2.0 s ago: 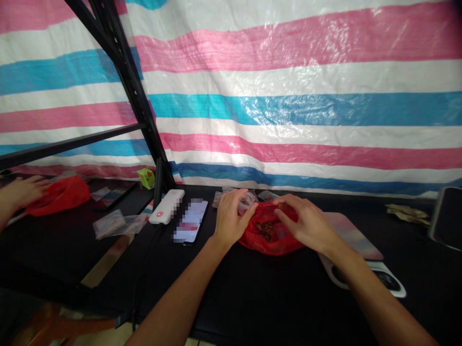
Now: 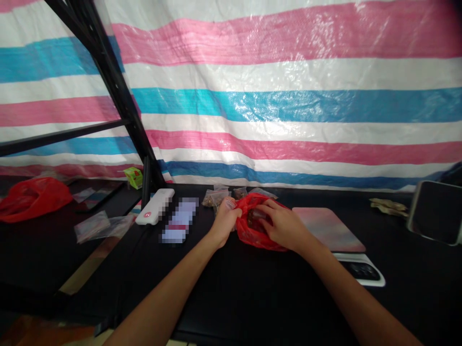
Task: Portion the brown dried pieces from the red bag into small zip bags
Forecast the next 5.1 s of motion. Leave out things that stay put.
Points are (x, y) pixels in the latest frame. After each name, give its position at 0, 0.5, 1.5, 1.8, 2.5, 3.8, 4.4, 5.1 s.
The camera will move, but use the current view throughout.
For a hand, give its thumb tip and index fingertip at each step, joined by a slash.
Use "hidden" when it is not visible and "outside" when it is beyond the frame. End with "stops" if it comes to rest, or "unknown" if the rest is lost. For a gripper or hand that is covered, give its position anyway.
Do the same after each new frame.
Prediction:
small clear measuring cup: (258, 216) (261, 215) (261, 215) (265, 214) (269, 217) (259, 209) (262, 210) (264, 207)
small clear zip bag: (230, 204) (231, 206) (235, 205) (225, 197) (222, 213) (249, 214) stops
left hand: (242, 215)/(237, 206) (239, 215)/(236, 207) (243, 217)/(241, 199) (236, 205)/(230, 190) (231, 213)/(223, 199) (262, 218)/(256, 214) (261, 219)/(253, 208) (259, 220)/(253, 212)
right hand: (263, 218)/(254, 210) (262, 219)/(254, 212) (259, 220)/(257, 210) (263, 220)/(262, 212) (269, 225)/(268, 217) (259, 215)/(253, 200) (259, 215)/(255, 208) (258, 217)/(258, 210)

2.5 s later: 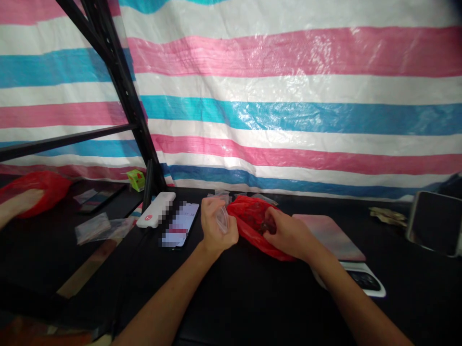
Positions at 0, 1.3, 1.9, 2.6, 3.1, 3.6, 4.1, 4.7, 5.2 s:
small clear measuring cup: (269, 223) (259, 215) (261, 216) (264, 213) (268, 214) (273, 217) (272, 217) (266, 219) (261, 221)
small clear zip bag: (222, 218) (249, 220) (249, 219) (251, 219) (246, 219) (250, 222) (244, 216) (243, 216) (236, 214)
left hand: (231, 218)/(224, 204) (261, 224)/(255, 220) (260, 226)/(253, 214) (258, 226)/(252, 218) (248, 223)/(245, 216) (249, 233)/(248, 222) (251, 221)/(244, 214) (247, 227)/(242, 214) (246, 223)/(241, 211)
right hand: (268, 231)/(268, 224) (258, 221)/(253, 206) (259, 221)/(255, 214) (257, 223)/(258, 216) (275, 221)/(265, 216) (283, 227)/(272, 219) (279, 224)/(271, 218) (275, 227)/(262, 223) (265, 227)/(253, 219)

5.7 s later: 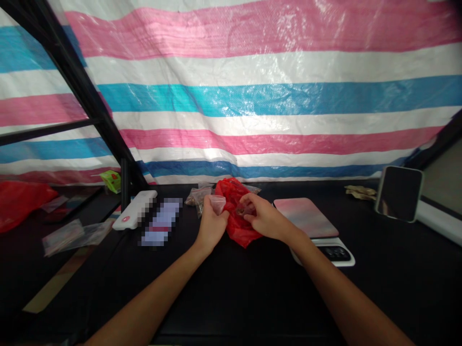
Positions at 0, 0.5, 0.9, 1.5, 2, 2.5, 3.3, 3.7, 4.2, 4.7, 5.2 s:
small clear measuring cup: (245, 209) (239, 202) (238, 202) (250, 203) (251, 206) (247, 205) (248, 205) (253, 197) (235, 203) (232, 206) (241, 196)
small clear zip bag: (217, 204) (230, 211) (232, 210) (223, 207) (221, 207) (218, 203) (215, 209) (223, 205) (231, 210) (228, 211) (222, 205)
left hand: (227, 212)/(221, 201) (232, 214)/(230, 208) (237, 214)/(230, 205) (227, 207)/(218, 206) (233, 216)/(225, 203) (232, 210)/(229, 198) (229, 206)/(226, 198) (229, 207)/(224, 202) (238, 213)/(234, 204) (239, 212)/(235, 211) (234, 206)/(227, 207)
right hand: (247, 216)/(240, 207) (245, 206)/(231, 196) (246, 207)/(227, 197) (259, 208)/(243, 202) (260, 213)/(247, 207) (249, 213)/(245, 207) (249, 213)/(245, 206) (251, 199)/(249, 193) (239, 209)/(230, 199) (236, 211)/(228, 207) (244, 200)/(242, 194)

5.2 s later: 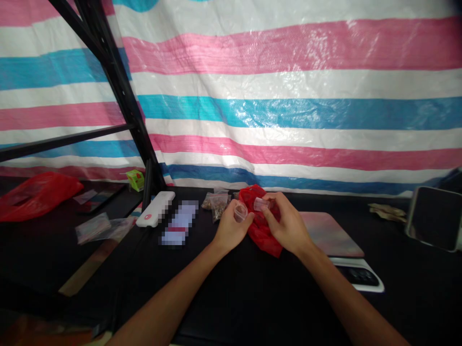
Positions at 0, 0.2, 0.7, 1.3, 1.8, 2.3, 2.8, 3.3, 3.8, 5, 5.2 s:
red plastic bag: (260, 221) (260, 221) (260, 221) (260, 221) (262, 229) (265, 243) (272, 250) (265, 257) stops
small clear measuring cup: (261, 205) (260, 215) hidden hidden (274, 264) stops
small clear zip bag: (240, 212) (237, 209) (244, 214) (267, 206) (320, 231) (320, 231) (320, 231) (322, 231) (303, 218) (258, 226) (258, 224)
left hand: (253, 214)/(245, 214) (247, 211)/(241, 208) (260, 223)/(248, 205) (268, 232)/(264, 219) (260, 221)/(263, 226) (260, 232)/(259, 243) (255, 229)/(253, 241) (245, 207)/(248, 219) (249, 209)/(252, 218) (259, 214)/(255, 216) (259, 213)/(257, 218)
right hand: (264, 209)/(262, 203) (259, 216)/(257, 207) (252, 221)/(249, 221) (280, 192)/(283, 187) (310, 212)/(305, 205) (302, 269)/(268, 250) (353, 268)/(333, 235) (328, 241)/(330, 216) (295, 220)/(296, 200) (260, 209)/(259, 214) (262, 207)/(262, 213)

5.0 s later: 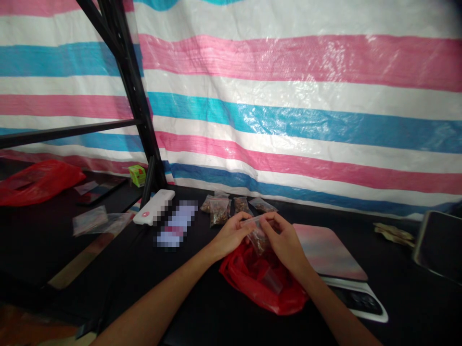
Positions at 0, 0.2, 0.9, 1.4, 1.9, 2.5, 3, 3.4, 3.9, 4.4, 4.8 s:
small clear zip bag: (257, 235) (258, 233) (257, 230) (258, 231) (259, 230) (260, 208) (269, 211) stops
small clear zip bag: (220, 211) (220, 211) (220, 211) (220, 211) (220, 211) (221, 205) (251, 218) (253, 223) (251, 230) (256, 225) (256, 230)
left hand: (259, 223)/(255, 224) (259, 222)/(256, 226) (257, 218)/(258, 223) (257, 220)/(254, 223) (258, 220)/(256, 226) (228, 210)/(223, 196) (247, 222)/(255, 206) (251, 227)/(250, 228) (253, 220)/(251, 233) (253, 227)/(250, 237) (257, 224)/(250, 236)
right hand: (260, 218)/(259, 222) (263, 216)/(263, 222) (265, 214)/(263, 217) (260, 217)/(258, 218) (260, 219)/(259, 223) (272, 209)/(271, 206) (261, 218)/(258, 214) (256, 222)/(255, 226) (253, 227)/(250, 227) (259, 224)/(258, 230) (261, 223)/(259, 229)

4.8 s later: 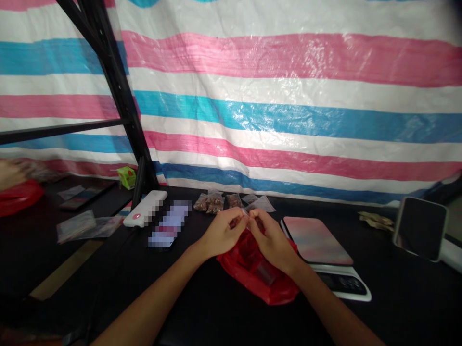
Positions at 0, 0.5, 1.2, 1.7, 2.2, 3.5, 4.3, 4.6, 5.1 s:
small clear zip bag: (248, 224) (256, 230) (256, 216) (251, 219) (258, 203) (283, 198) stops
small clear zip bag: (214, 203) (214, 203) (214, 203) (214, 203) (214, 203) (250, 208) (247, 227) (248, 227) (245, 220)
left hand: (249, 218)/(242, 231) (255, 240)/(249, 246) (244, 232)/(249, 210) (253, 231)/(251, 213) (230, 202)/(236, 197) (233, 216)/(251, 214) (252, 221)/(248, 230) (251, 225)/(248, 233) (240, 224)/(239, 229)
right hand: (253, 216)/(251, 223) (256, 216)/(256, 198) (252, 223)/(254, 196) (256, 215)/(253, 211) (271, 203)/(268, 201) (261, 209)/(260, 210) (248, 225)/(252, 218) (249, 226)/(253, 215) (256, 218)/(257, 210)

